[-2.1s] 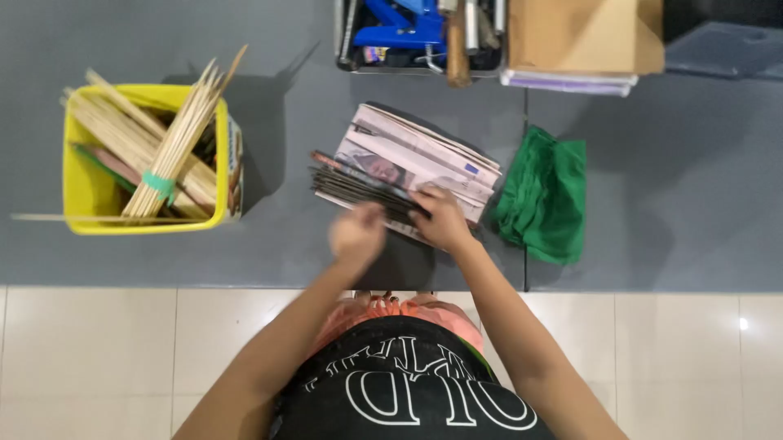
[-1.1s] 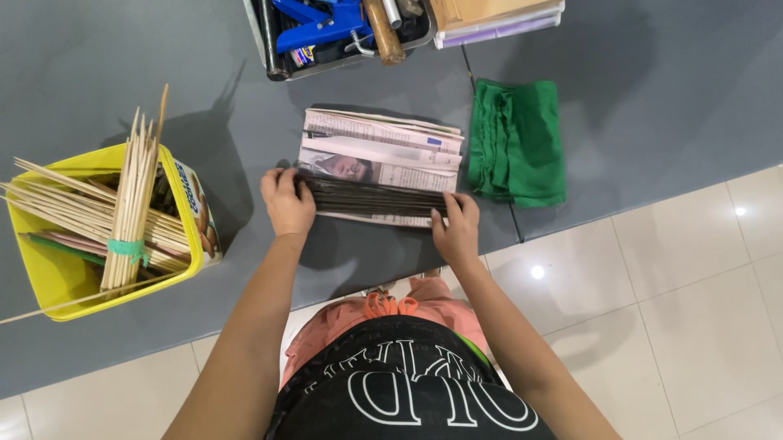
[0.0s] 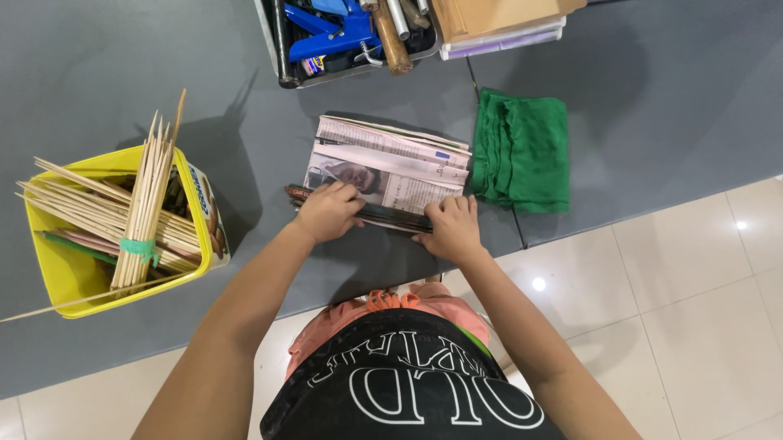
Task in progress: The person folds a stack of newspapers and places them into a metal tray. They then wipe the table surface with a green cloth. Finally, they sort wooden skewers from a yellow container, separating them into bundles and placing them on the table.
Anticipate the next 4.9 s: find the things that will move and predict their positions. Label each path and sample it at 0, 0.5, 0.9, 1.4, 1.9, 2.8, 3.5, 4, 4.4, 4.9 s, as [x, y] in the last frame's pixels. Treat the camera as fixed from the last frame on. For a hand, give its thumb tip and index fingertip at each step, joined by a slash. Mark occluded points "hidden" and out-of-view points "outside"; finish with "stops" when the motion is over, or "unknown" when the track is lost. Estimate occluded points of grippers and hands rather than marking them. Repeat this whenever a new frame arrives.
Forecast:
folded newspaper: [388, 171] [388, 185] [392, 187] [391, 189] [391, 186] [392, 185] [393, 183] [393, 182] [396, 183] [371, 176]
left hand: [360, 228]/[362, 206] [373, 233]/[368, 219] [371, 228]/[376, 216] [374, 213]/[371, 209] [372, 207]/[368, 202] [365, 210]/[370, 203] [363, 205]/[365, 193] [372, 208]/[375, 200] [376, 198]/[382, 183] [386, 215]/[388, 192]
right hand: [417, 239]/[430, 214] [415, 235]/[413, 222] [420, 227]/[422, 221] [418, 219]/[420, 217] [410, 237]/[414, 215] [415, 211]/[419, 207] [419, 209]/[417, 202] [414, 211]/[417, 198] [423, 197]/[424, 190] [419, 185]/[416, 174]

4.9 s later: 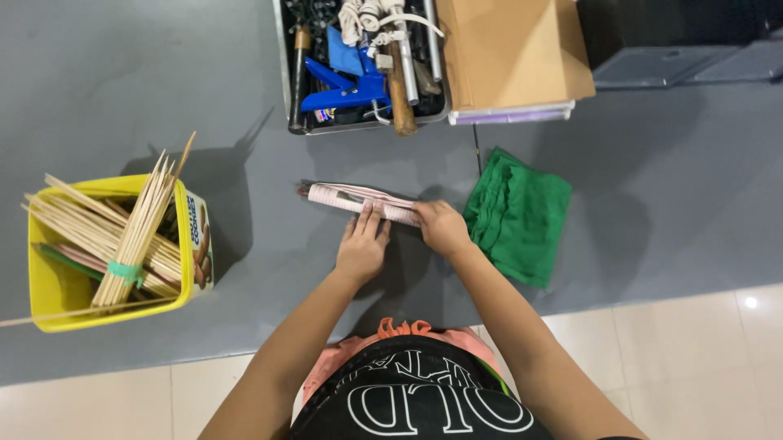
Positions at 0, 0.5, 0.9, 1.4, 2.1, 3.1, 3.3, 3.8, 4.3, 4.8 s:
folded newspaper: [371, 204] [378, 197] [369, 207] [420, 123] [444, 149] outside outside [443, 12] stops
green cloth: [517, 216] [517, 216] [517, 216] [517, 216] [517, 216] [517, 216] [517, 216] [504, 222] [387, 212] [331, 189]
yellow container of wooden skewers: [117, 251] [117, 251] [117, 251] [117, 251] [117, 251] [117, 251] [117, 251] [117, 251] [117, 251] [157, 215]
left hand: [381, 242]/[386, 221] [382, 213]/[373, 199] [389, 225]/[392, 228] [418, 161]/[413, 151] [437, 182]/[433, 173] [422, 44]/[413, 52] [425, 46]/[413, 47] [412, 230]/[410, 227] [347, 244]/[335, 230] [216, 214]/[193, 198]
right hand: [416, 217]/[414, 206] [416, 225]/[414, 206] [400, 243]/[398, 227] [426, 189]/[424, 169] [437, 209]/[439, 196] [420, 56]/[422, 59] [419, 62]/[420, 64] [470, 235]/[497, 207] [357, 237]/[361, 201] [244, 205]/[258, 168]

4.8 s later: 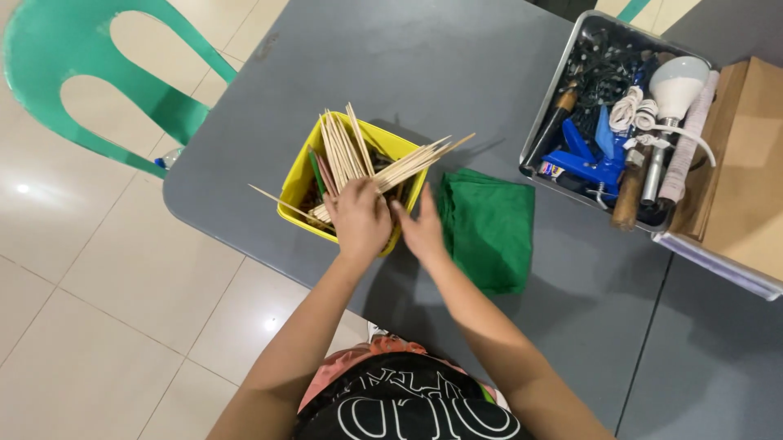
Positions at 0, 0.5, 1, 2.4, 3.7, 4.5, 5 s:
green cloth: [487, 231] [487, 231] [487, 231] [464, 227] [482, 7] outside [494, 62]
yellow container of wooden skewers: [352, 183] [434, 194] [625, 328] [678, 318] stops
left hand: [379, 201]/[370, 180] [365, 200]/[342, 166] [572, 307]/[596, 297] [447, 232]/[442, 203] [493, 35]/[503, 18] [403, 19]/outside [512, 101]/[529, 92]
right hand: [395, 203]/[422, 179] [468, 241]/[483, 195] [636, 375]/[650, 328] [460, 232]/[477, 209] [500, 34]/[528, 28] [400, 7]/outside [524, 115]/[548, 116]

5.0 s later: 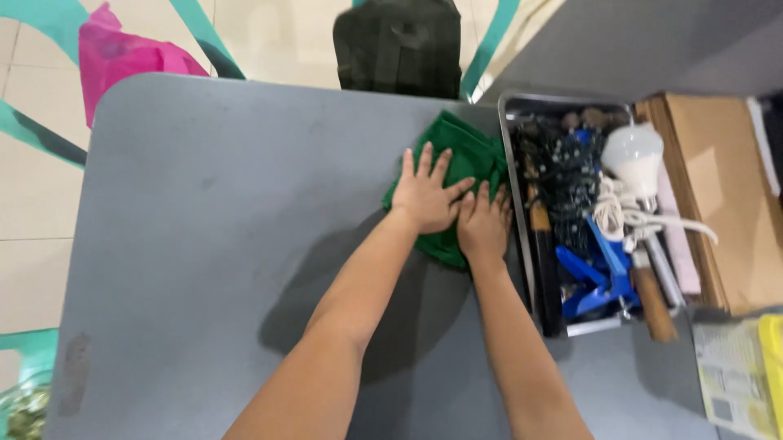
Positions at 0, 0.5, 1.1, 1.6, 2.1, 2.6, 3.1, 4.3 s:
green cloth: [450, 187] [361, 177] [116, 203] [276, 268] [485, 388] outside [305, 435] outside
left hand: [466, 201]/[472, 177] [362, 183]/[358, 158] [145, 207]/[120, 190] [293, 270]/[270, 240] [480, 383]/[459, 342] outside [312, 425]/[294, 386] outside
right hand: [468, 196]/[485, 181] [367, 179]/[389, 155] [144, 200]/[159, 165] [299, 264]/[308, 231] [475, 368]/[486, 338] outside [320, 411]/[335, 366] outside/[503, 433]

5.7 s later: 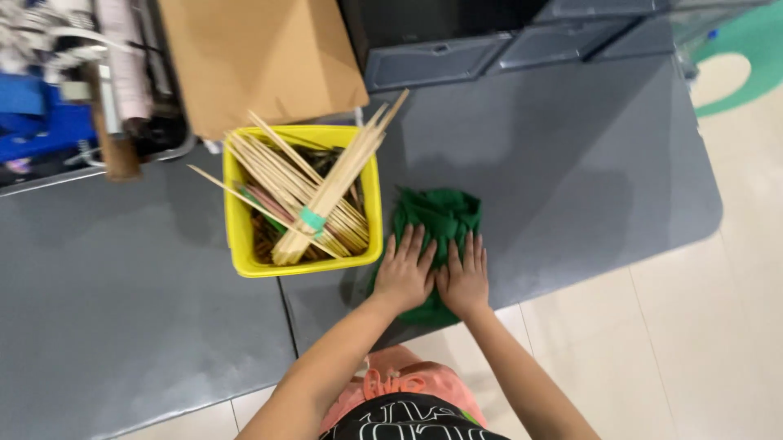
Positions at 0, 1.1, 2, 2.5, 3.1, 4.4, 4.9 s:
green cloth: [431, 253] [284, 335] stops
left hand: [431, 269]/[430, 236] [276, 348]/[271, 307] stops
right hand: [442, 266]/[452, 239] [290, 329]/[298, 294] stops

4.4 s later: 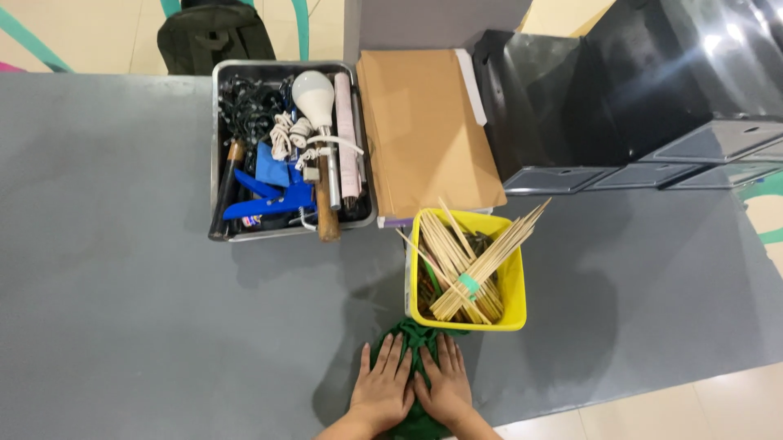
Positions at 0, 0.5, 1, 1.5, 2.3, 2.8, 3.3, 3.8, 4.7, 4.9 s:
green cloth: [416, 374] [416, 374] [417, 382] [361, 345] [400, 378] [528, 287] [622, 274] [547, 311] [532, 276] [538, 277]
left hand: [412, 386]/[407, 350] [413, 387]/[407, 350] [413, 388]/[407, 351] [361, 362]/[351, 330] [403, 427]/[391, 383] [539, 307]/[528, 282] [624, 287]/[621, 263] [546, 341]/[543, 309] [495, 295]/[496, 288] [453, 276]/[451, 271]
right hand: [417, 373]/[423, 343] [417, 372]/[424, 343] [419, 378]/[426, 349] [366, 353]/[364, 324] [418, 408]/[409, 377] [539, 297]/[538, 279] [623, 286]/[638, 270] [540, 323]/[554, 298] [517, 258]/[516, 248] [514, 270]/[516, 254]

